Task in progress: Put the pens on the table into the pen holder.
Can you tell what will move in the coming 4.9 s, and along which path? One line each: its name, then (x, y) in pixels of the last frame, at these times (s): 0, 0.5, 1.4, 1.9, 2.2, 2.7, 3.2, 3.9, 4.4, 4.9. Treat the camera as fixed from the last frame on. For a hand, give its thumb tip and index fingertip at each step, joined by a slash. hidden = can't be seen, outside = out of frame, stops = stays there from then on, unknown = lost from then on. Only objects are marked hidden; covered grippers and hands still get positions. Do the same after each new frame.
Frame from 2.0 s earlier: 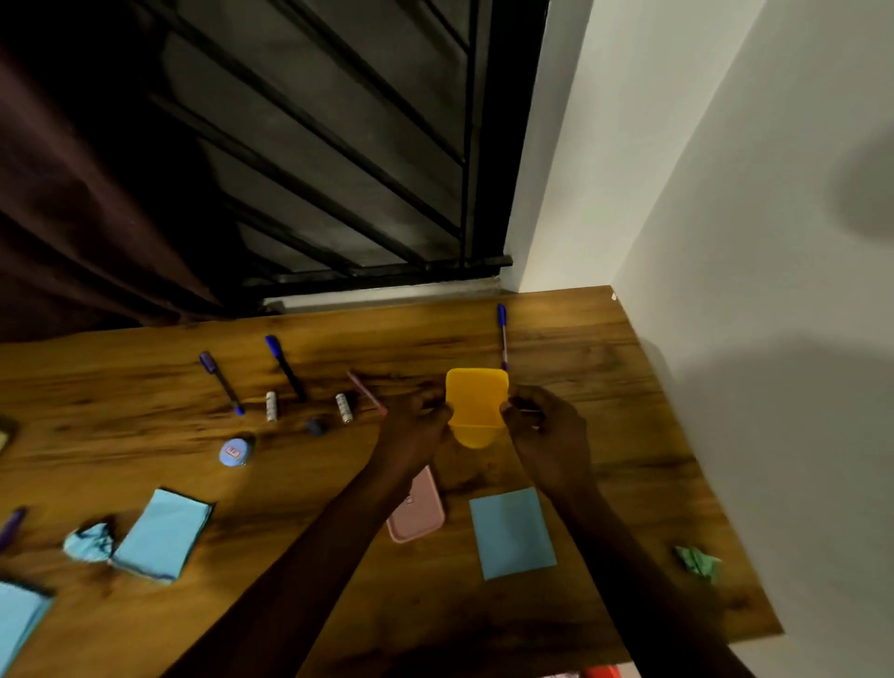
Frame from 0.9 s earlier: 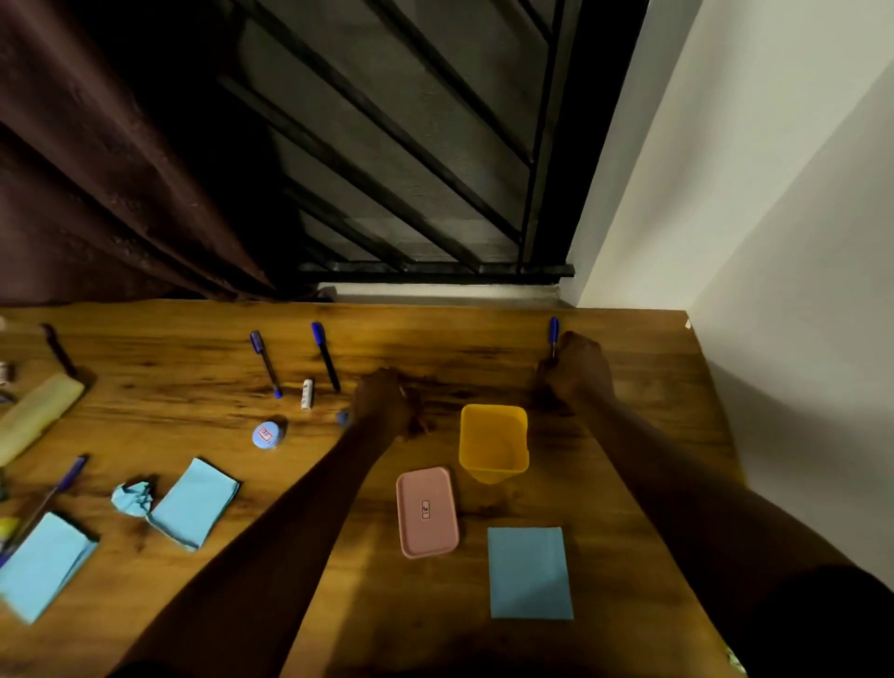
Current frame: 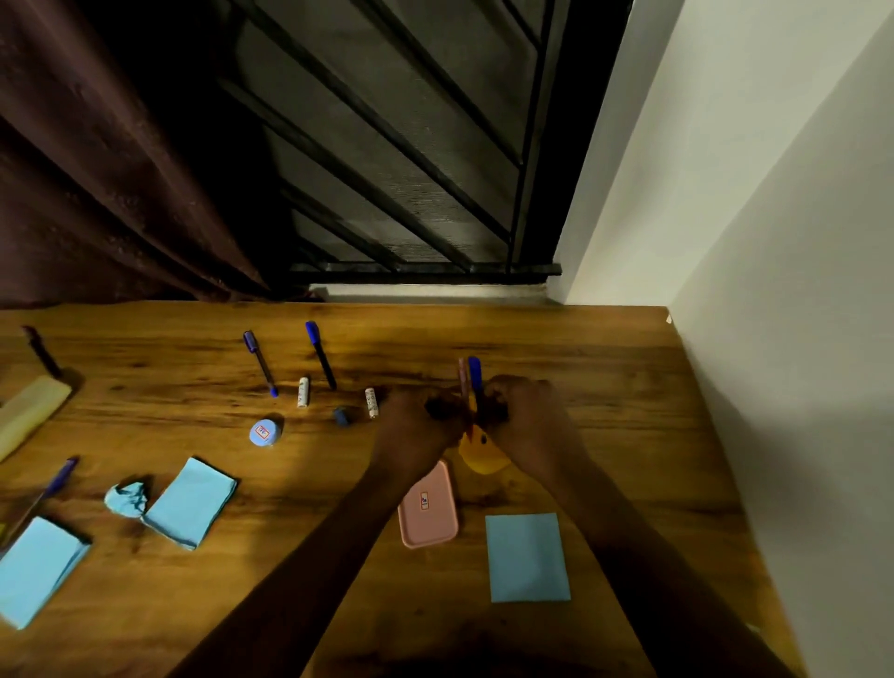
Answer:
pink pen: (465, 387) (453, 404) (459, 409) hidden hidden hidden hidden hidden hidden hidden
blue-capped clear ballpoint pen: (478, 390) (462, 409) (476, 411) (476, 411) (476, 411) hidden hidden hidden hidden hidden
ballpoint pen with blue cap and end: (261, 362) (261, 362) (261, 362) (260, 361) (265, 342) (377, 367) (462, 407) hidden hidden hidden
blue-capped dark pen: (321, 355) (321, 355) (321, 355) (316, 346) (311, 321) (416, 347) (473, 409) hidden hidden hidden
left hand: (462, 418)/(470, 416) (458, 407)/(451, 417) (249, 382)/(252, 385) (261, 372)/(249, 375) (262, 355)/(261, 358) (374, 394)/(375, 387) (459, 429)/(463, 431) (371, 463)/(370, 450) (61, 603)/(52, 599) outside
right hand: (481, 417)/(477, 410) (471, 423)/(469, 415) (313, 378)/(320, 369) (323, 359)/(326, 345) (313, 341)/(313, 333) (406, 371)/(414, 355) (479, 432)/(476, 425) (398, 444)/(395, 432) (131, 557)/(135, 558) outside

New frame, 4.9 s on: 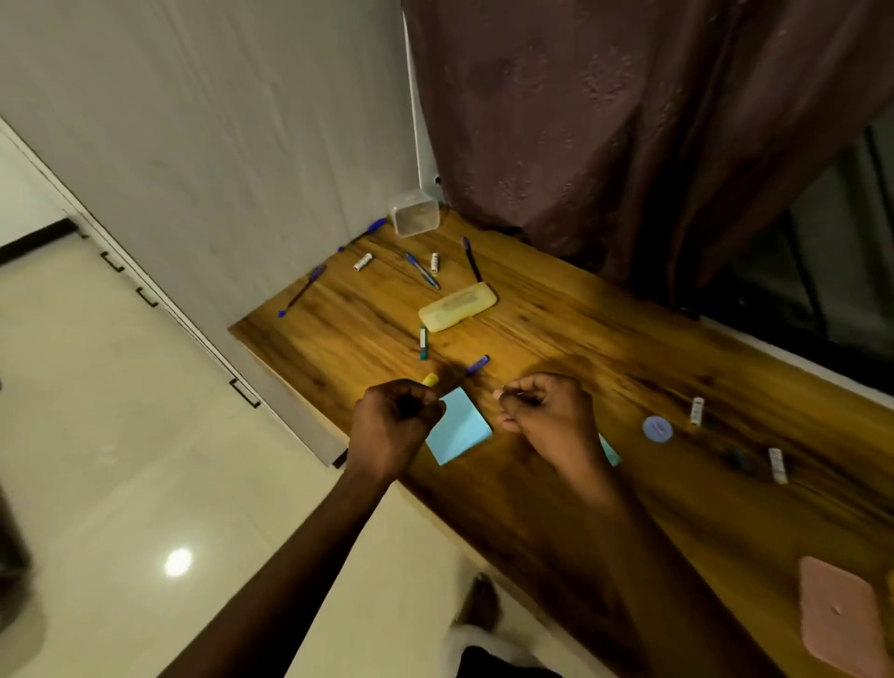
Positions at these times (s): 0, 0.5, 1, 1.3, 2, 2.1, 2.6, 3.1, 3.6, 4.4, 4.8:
ballpoint pen with blue cap and end: (464, 375) (463, 369) (463, 363) (460, 331) (600, 414) (658, 451) outside outside outside hidden hidden
ballpoint pen with blue cap and end: (303, 289) (303, 289) (303, 283) (313, 282) (532, 362) (577, 392) outside outside outside hidden hidden
left hand: (441, 406)/(437, 402) (357, 324)/(356, 324) (295, 294)/(294, 291) (299, 287)/(298, 295) (509, 386)/(519, 379) (562, 418)/(570, 413) outside outside outside (777, 481)/(778, 465) (496, 400)/(500, 392)
right hand: (494, 396)/(504, 393) (450, 356)/(478, 363) (464, 347)/(472, 352) (465, 310)/(477, 307) (613, 401)/(628, 395) (676, 441)/(695, 435) outside outside outside outside (586, 409)/(587, 408)

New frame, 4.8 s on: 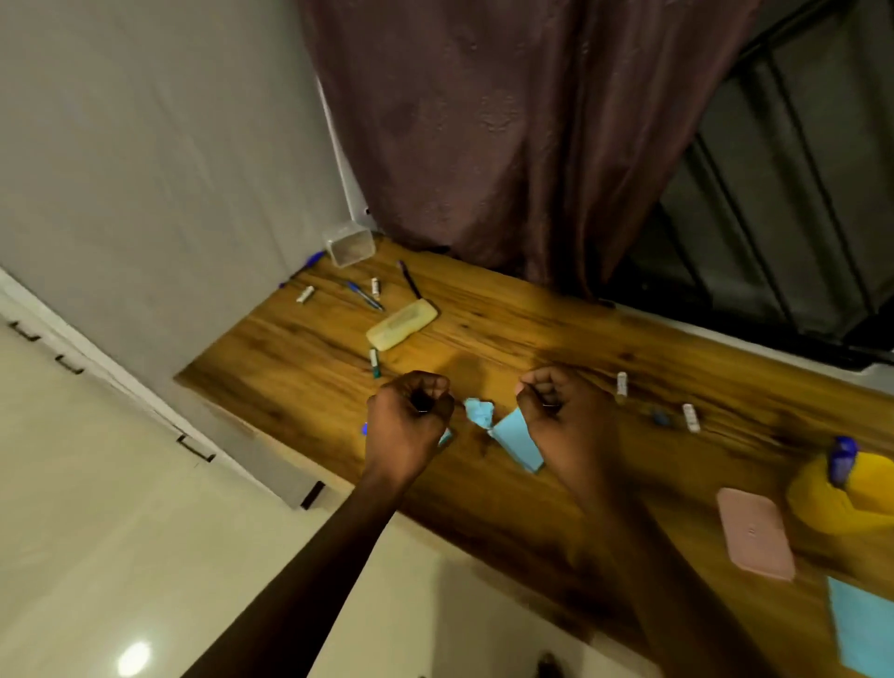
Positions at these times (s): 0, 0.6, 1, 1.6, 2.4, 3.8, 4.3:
light blue and silver pen: (365, 295) (365, 295) (365, 295) (366, 300) (413, 263) (871, 465) (851, 475)
black pen with blue tip: (411, 280) (411, 280) (411, 280) (405, 271) (449, 275) outside (887, 486)
left hand: (447, 395)/(449, 387) (340, 321)/(345, 321) (341, 301)/(344, 289) (348, 294)/(357, 294) (402, 276)/(405, 269) (875, 479)/(876, 470) (864, 494)/(855, 498)
right hand: (523, 389)/(523, 388) (421, 307)/(424, 300) (408, 276)/(410, 271) (410, 276)/(410, 267) (448, 277)/(451, 269) outside (893, 501)/(891, 492)

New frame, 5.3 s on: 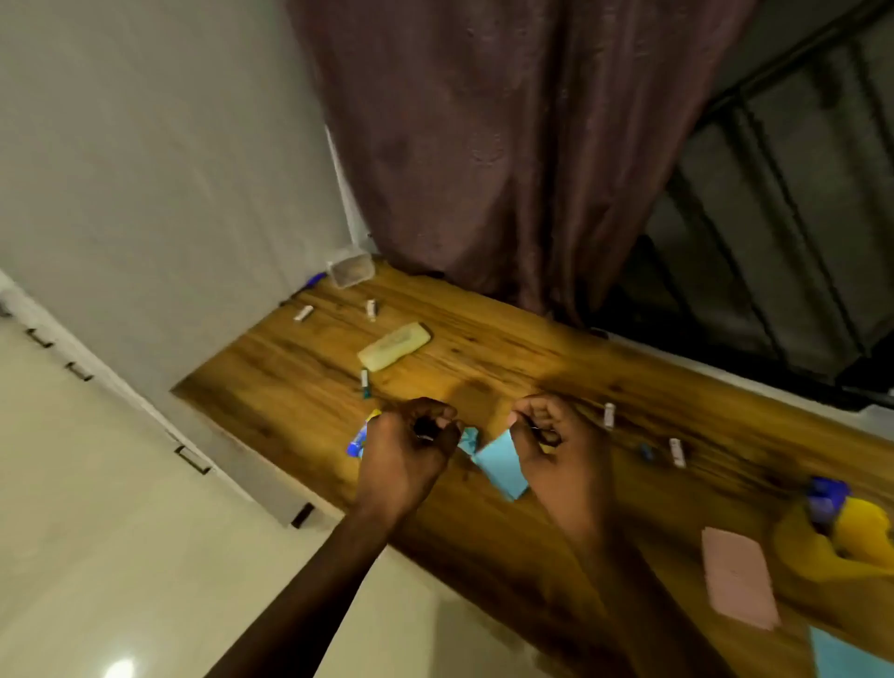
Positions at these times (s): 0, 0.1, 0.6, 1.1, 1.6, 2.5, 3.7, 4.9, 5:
pen with bright blue cap: (304, 288) (304, 288) (304, 288) (304, 288) (312, 283) (326, 292) (674, 547) (845, 517) hidden
left hand: (456, 428)/(455, 420) (394, 416)/(396, 410) (276, 358)/(276, 353) (269, 304)/(261, 288) (309, 295)/(307, 290) (304, 286)/(300, 292) (658, 569)/(671, 551) (821, 566)/(807, 492) (824, 576)/(807, 492)
right hand: (516, 420)/(517, 413) (465, 408)/(466, 404) (351, 355)/(350, 347) (330, 313)/(331, 309) (336, 317)/(334, 313) (333, 315)/(329, 309) (692, 541)/(702, 538) (885, 537)/(878, 514) (892, 544)/(893, 513)

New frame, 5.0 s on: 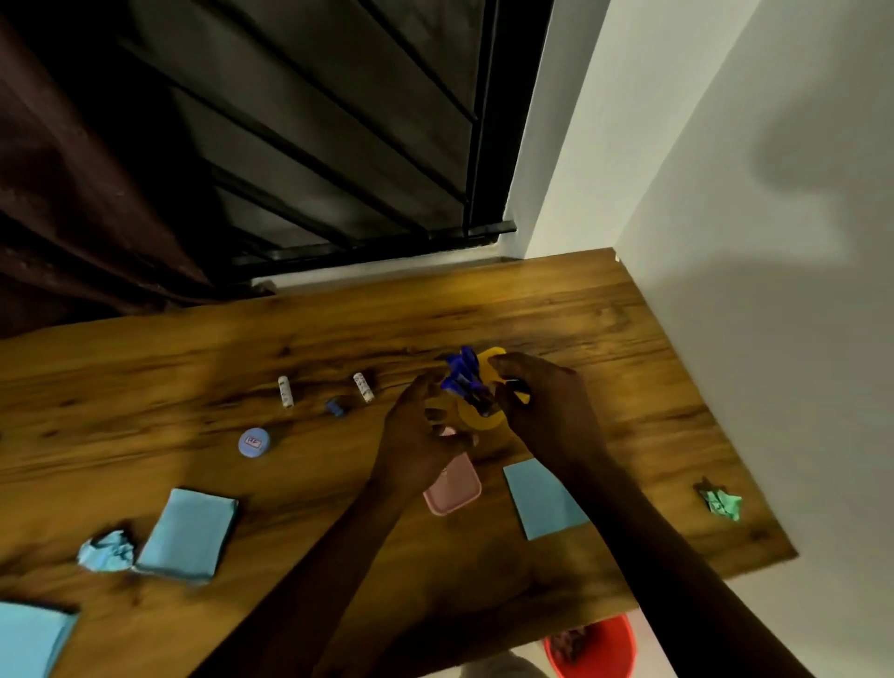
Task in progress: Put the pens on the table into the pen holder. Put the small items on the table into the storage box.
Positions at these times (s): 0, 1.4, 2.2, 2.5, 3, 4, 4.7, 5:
yellow pen holder: (485, 394) (589, 263) (584, 269) (584, 269) hidden hidden hidden hidden
left hand: (477, 442)/(446, 372) (582, 287)/(572, 254) (539, 302)/(511, 249) (461, 312)/(445, 278) outside outside outside outside
right hand: (500, 388)/(492, 362) (616, 261)/(607, 255) (616, 255)/(614, 247) (508, 298)/(501, 283) (49, 526)/(44, 510) outside outside outside

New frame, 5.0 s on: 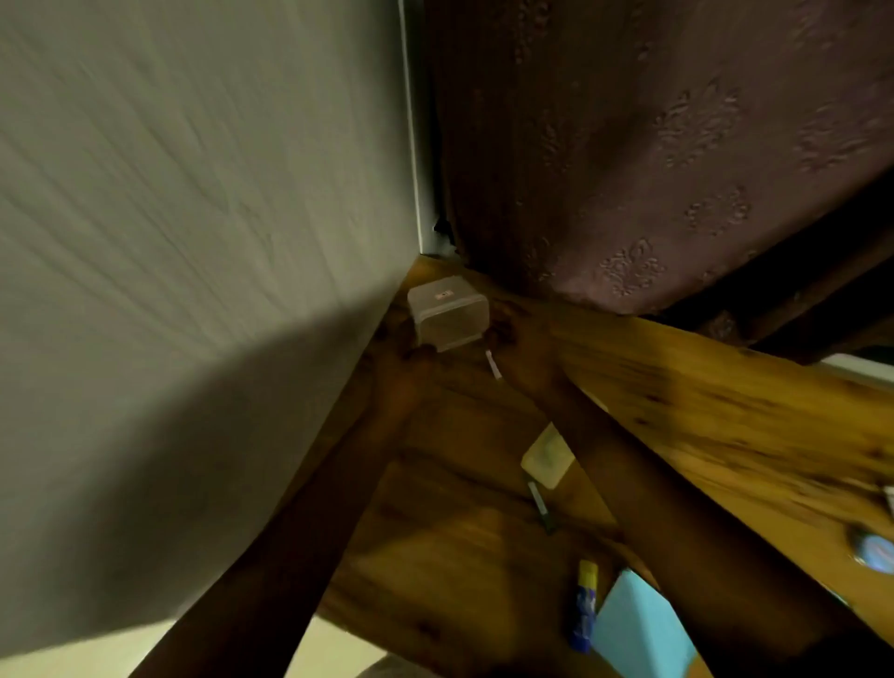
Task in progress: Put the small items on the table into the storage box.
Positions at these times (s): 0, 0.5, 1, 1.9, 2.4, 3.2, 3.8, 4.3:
clear plastic storage box: (448, 312) (510, 519) (498, 577) (487, 579) stops
small white battery: (397, 389) (397, 389) (397, 389) (398, 385) (407, 426) (401, 523) (441, 541) (481, 552)
small white battery: (493, 365) (493, 365) (493, 365) (489, 360) (487, 383) (472, 484) (459, 569) (459, 569)
left hand: (433, 345)/(426, 319) (461, 526)/(480, 514) (443, 570)/(460, 565) (401, 394)/(393, 383) (399, 456)/(396, 436) (400, 546)/(401, 522) (435, 575)/(439, 542) (435, 568)/(441, 544)
right hand: (489, 331)/(484, 303) (562, 530)/(561, 511) (541, 596)/(543, 584) (491, 372)/(494, 346) (486, 390)/(486, 370) (455, 567)/(465, 537) (469, 564)/(476, 534) (466, 562)/(482, 543)

